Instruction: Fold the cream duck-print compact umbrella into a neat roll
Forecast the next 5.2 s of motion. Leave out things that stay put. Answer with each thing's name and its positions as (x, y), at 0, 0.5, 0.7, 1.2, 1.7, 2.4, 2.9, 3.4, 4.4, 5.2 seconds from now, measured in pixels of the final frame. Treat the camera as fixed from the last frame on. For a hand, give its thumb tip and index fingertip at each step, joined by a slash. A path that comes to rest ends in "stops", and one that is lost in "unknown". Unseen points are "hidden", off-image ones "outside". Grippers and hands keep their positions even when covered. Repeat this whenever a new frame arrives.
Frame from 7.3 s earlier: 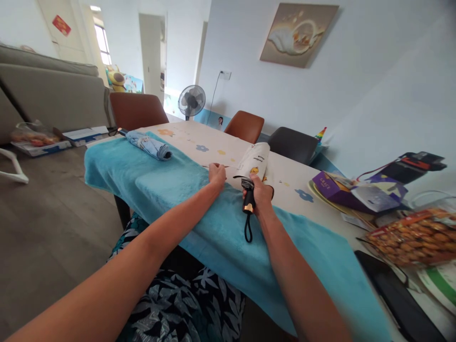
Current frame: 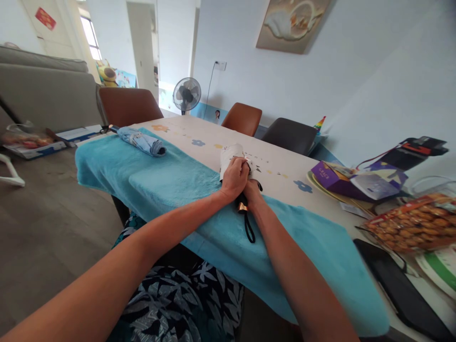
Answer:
cream duck-print compact umbrella: (237, 174) (237, 175) (238, 175) (238, 174) (241, 172) (242, 169) (244, 167) (243, 167) stops
left hand: (243, 163)/(250, 164) (247, 167)/(250, 166) (247, 169)/(250, 167) (244, 163)/(247, 165) (239, 160)/(241, 161) (238, 163)/(240, 169) (236, 163)/(239, 167) (234, 161)/(240, 169) unknown
right hand: (236, 181)/(238, 182) (237, 183)/(239, 183) (237, 182)/(240, 182) (235, 180)/(239, 181) (235, 173)/(238, 180) (236, 170)/(238, 179) (237, 168)/(238, 176) (238, 167)/(238, 176) (234, 170)/(235, 174) (234, 169)/(234, 174)

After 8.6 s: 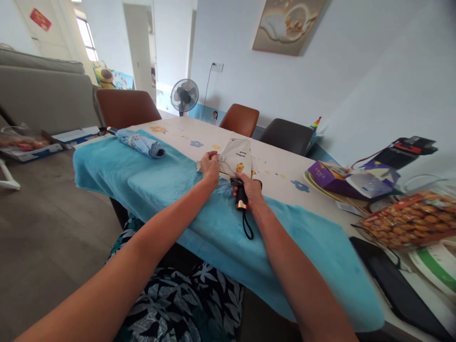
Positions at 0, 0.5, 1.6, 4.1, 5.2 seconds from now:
cream duck-print compact umbrella: (239, 168) (240, 166) (230, 169) (240, 172) (237, 166)
left hand: (214, 156)/(217, 152) (228, 167)/(231, 167) (236, 158)/(233, 161) (250, 161)/(248, 159) (225, 149)/(222, 155)
right hand: (236, 173)/(237, 179) (236, 170)/(236, 174) (223, 179)/(227, 183) (229, 179)/(232, 184) (231, 172)/(231, 179)

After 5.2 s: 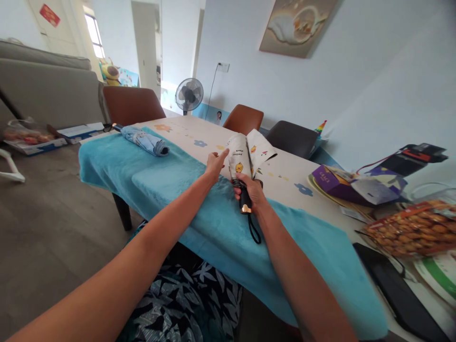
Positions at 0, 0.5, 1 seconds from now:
cream duck-print compact umbrella: (242, 167) (232, 171) (227, 171)
left hand: (230, 149)/(226, 155) (219, 144)/(227, 144) (218, 146)/(225, 145)
right hand: (236, 173)/(235, 180) (232, 175)/(228, 186) (225, 179)/(223, 184)

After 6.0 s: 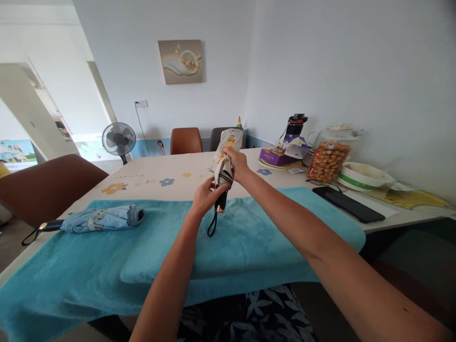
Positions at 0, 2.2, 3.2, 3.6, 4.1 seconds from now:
cream duck-print compact umbrella: (225, 164) (211, 180) (207, 183) stops
left hand: (226, 185)/(222, 184) (206, 170)/(216, 179) (214, 179)/(214, 182) (222, 184)/(218, 184) (222, 185)/(217, 184)
right hand: (222, 151)/(223, 152) (200, 163)/(205, 169) (212, 179)/(210, 177) (207, 181)/(208, 183) (206, 181)/(206, 179)

